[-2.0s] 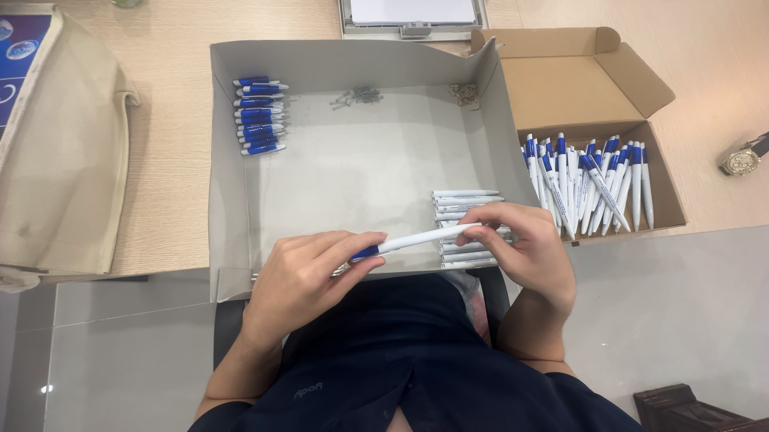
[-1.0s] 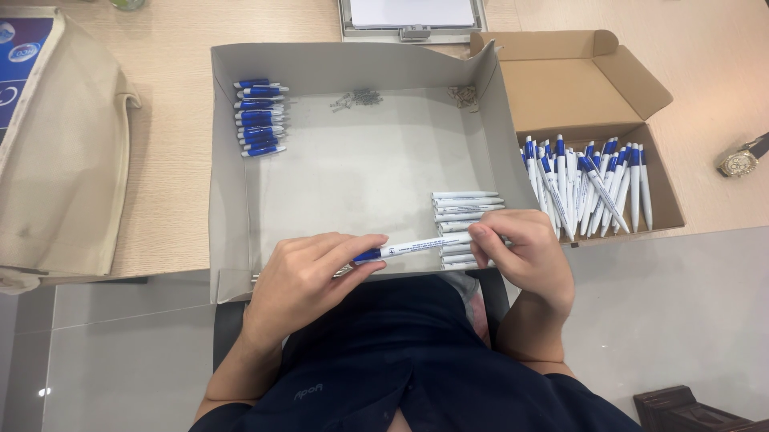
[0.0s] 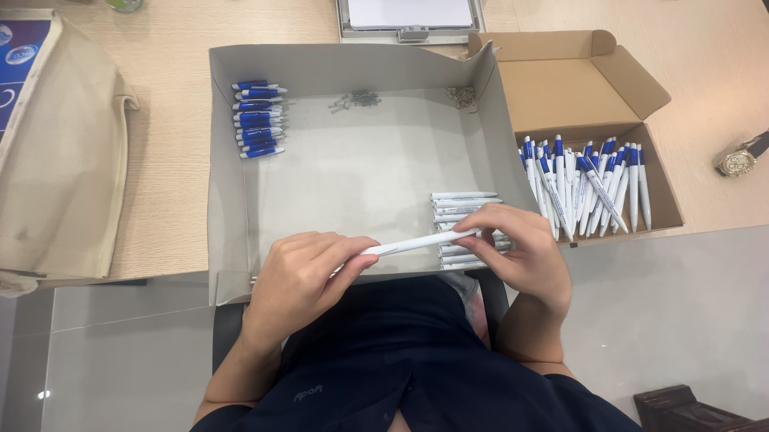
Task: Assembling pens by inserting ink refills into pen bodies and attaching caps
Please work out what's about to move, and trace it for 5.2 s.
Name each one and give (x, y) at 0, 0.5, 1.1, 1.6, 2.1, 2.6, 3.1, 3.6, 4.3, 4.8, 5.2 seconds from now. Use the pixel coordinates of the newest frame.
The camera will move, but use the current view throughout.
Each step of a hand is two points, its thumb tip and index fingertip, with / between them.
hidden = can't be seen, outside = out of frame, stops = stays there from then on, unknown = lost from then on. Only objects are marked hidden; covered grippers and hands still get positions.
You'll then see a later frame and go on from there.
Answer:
right hand: (462, 234)/(456, 229) (460, 232)/(455, 229) (458, 235)/(450, 238) (460, 230)/(463, 259) (466, 229)/(455, 246) (458, 235)/(453, 230) (457, 236)/(454, 241) (463, 236)/(469, 264) (457, 238)/(455, 226) (459, 235)/(456, 231) (451, 239)/(447, 225)

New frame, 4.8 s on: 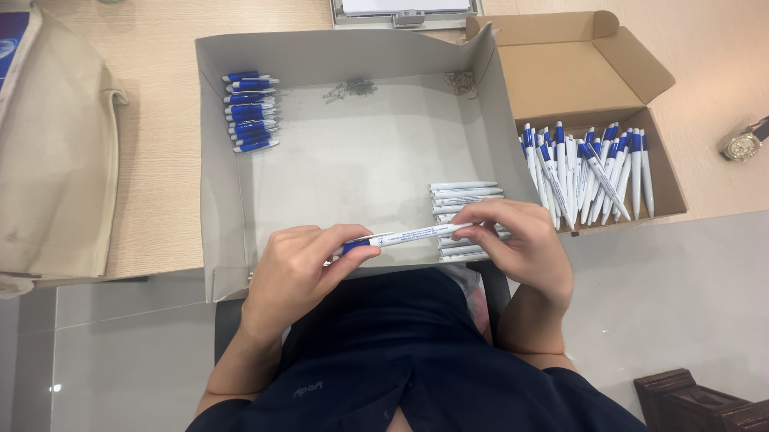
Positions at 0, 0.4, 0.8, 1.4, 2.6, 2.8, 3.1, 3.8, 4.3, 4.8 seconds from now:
white pen with blue top: (406, 235) (401, 233) (402, 221) (475, 169) (586, 163) (580, 162) stops
thin white ink refill: hidden hidden hidden hidden hidden hidden hidden hidden (314, 266) (322, 251)
left hand: (367, 252)/(366, 241) (367, 245)/(368, 229) (367, 235)/(357, 205) (363, 233)/(364, 229) (378, 239)/(366, 240) (380, 259)/(373, 260) (367, 280)/(357, 270) (295, 260)/(299, 246) (300, 281)/(298, 268) (315, 257)/(312, 252)
right hand: (458, 226)/(455, 222) (450, 231)/(445, 216) (450, 222)/(439, 218) (512, 196)/(502, 186) (594, 183)/(594, 180) (602, 170)/(599, 173) (584, 132)/(577, 136) (436, 174)/(434, 183) (432, 179)/(431, 186) (431, 179)/(428, 186)

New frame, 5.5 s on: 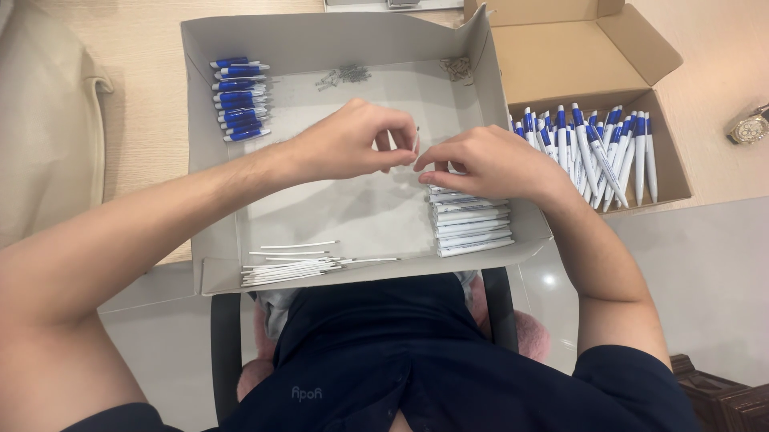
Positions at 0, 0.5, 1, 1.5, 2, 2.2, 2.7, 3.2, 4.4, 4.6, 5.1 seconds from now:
thin white ink refill: (416, 151) (418, 144) (417, 145) (416, 146) (416, 147) (416, 148) (414, 152) (408, 149) (440, 204) (440, 203) (435, 215)
left hand: (410, 157)/(412, 157) (389, 142)/(400, 133) (297, 76)/(303, 83) (295, 83)/(312, 90) (298, 84)/(313, 87) (302, 82)/(321, 79) (311, 64)/(321, 66) (318, 63)/(325, 69) (341, 142)/(377, 164) (357, 150)/(387, 171) (402, 196)/(410, 201)
right hand: (427, 175)/(423, 173) (433, 166)/(428, 172) (430, 170)/(436, 176) (430, 170)/(437, 176) (430, 172)/(438, 177) (429, 172)/(439, 178) (431, 173)/(442, 180) (430, 173)/(442, 178) (464, 215)/(480, 224) (466, 217)/(484, 226) (452, 222)/(466, 225)

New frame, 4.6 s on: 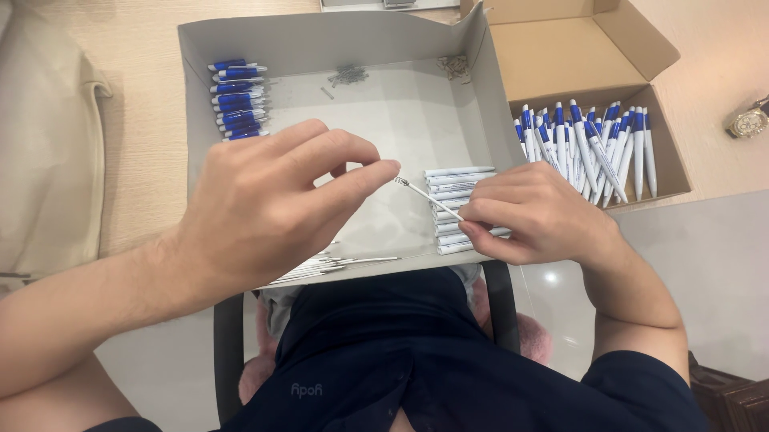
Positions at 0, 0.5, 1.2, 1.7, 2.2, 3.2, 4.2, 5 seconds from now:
thin white ink refill: (436, 202) (431, 214) hidden hidden hidden (365, 194) (399, 197) hidden
white pen barrel: (460, 170) (460, 170) hidden hidden hidden (450, 156) (448, 207) (434, 204)
left hand: (351, 150)/(381, 171) (397, 196)/(405, 200) (377, 344)/(434, 365) outside outside (347, 179)/(364, 186) (411, 210)/(432, 194) outside/(454, 426)
right hand: (463, 215)/(481, 224) (449, 221)/(463, 223) (430, 178)/(434, 167) (438, 171)/(448, 172) (447, 168)/(448, 167) (461, 158)/(418, 140) (430, 213)/(415, 190) (412, 213)/(392, 200)

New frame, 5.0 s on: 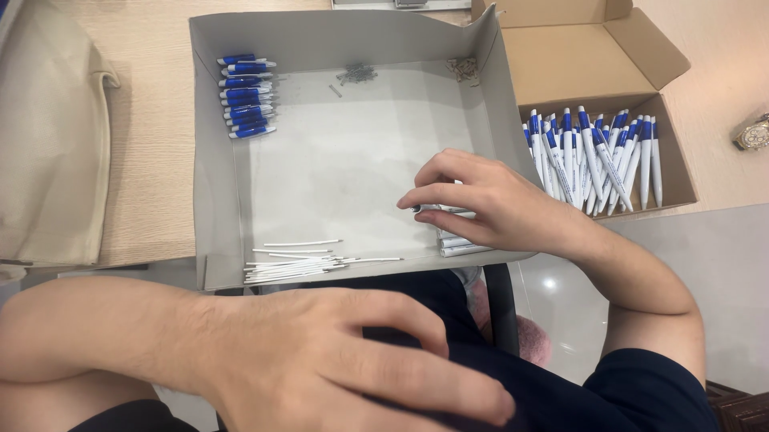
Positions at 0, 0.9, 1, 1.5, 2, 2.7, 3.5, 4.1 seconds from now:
white pen barrel: (442, 209) (415, 220) (410, 220) hidden hidden hidden hidden (386, 222)
left hand: outside (389, 222)/(402, 229) (387, 225)/(404, 228) (374, 223)/(420, 224) (369, 226)/(424, 228) (378, 226)/(410, 231) (343, 213)/(364, 234) (398, 228)/(396, 218)
right hand: (420, 217)/(401, 203) (418, 227)/(420, 230) (419, 227)/(416, 223) (494, 89)/(486, 98) (485, 91)/(479, 94) (483, 97)/(477, 103) (435, 112)/(457, 119) (421, 224)/(435, 217)

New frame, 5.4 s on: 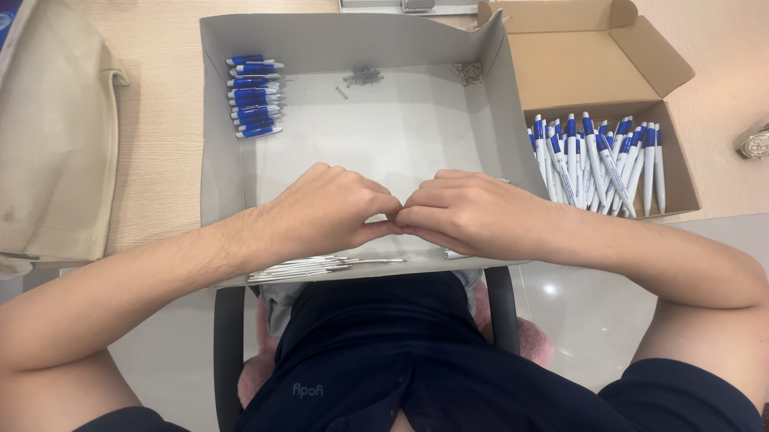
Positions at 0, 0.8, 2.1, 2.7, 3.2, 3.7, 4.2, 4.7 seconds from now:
white pen barrel: (390, 218) hidden hidden hidden hidden (440, 241) (443, 238) (448, 236)
blue pen cap with white clicker: (260, 131) hidden (273, 142) (362, 194) (391, 221) (398, 238) stops
left hand: (393, 227)/(386, 224) (294, 135)/(266, 136) (263, 136)/(261, 132) (344, 193)/(344, 192) (378, 212)/(378, 211) (390, 238)/(396, 226) (386, 234)/(397, 226) (393, 238)/(394, 226)
right hand: (406, 227)/(407, 226) (404, 226)/(391, 216) (402, 226)/(389, 226) (428, 190)/(396, 193) (411, 218)/(396, 210) (409, 243)/(401, 225) (405, 250)/(394, 223) (416, 244)/(403, 212)

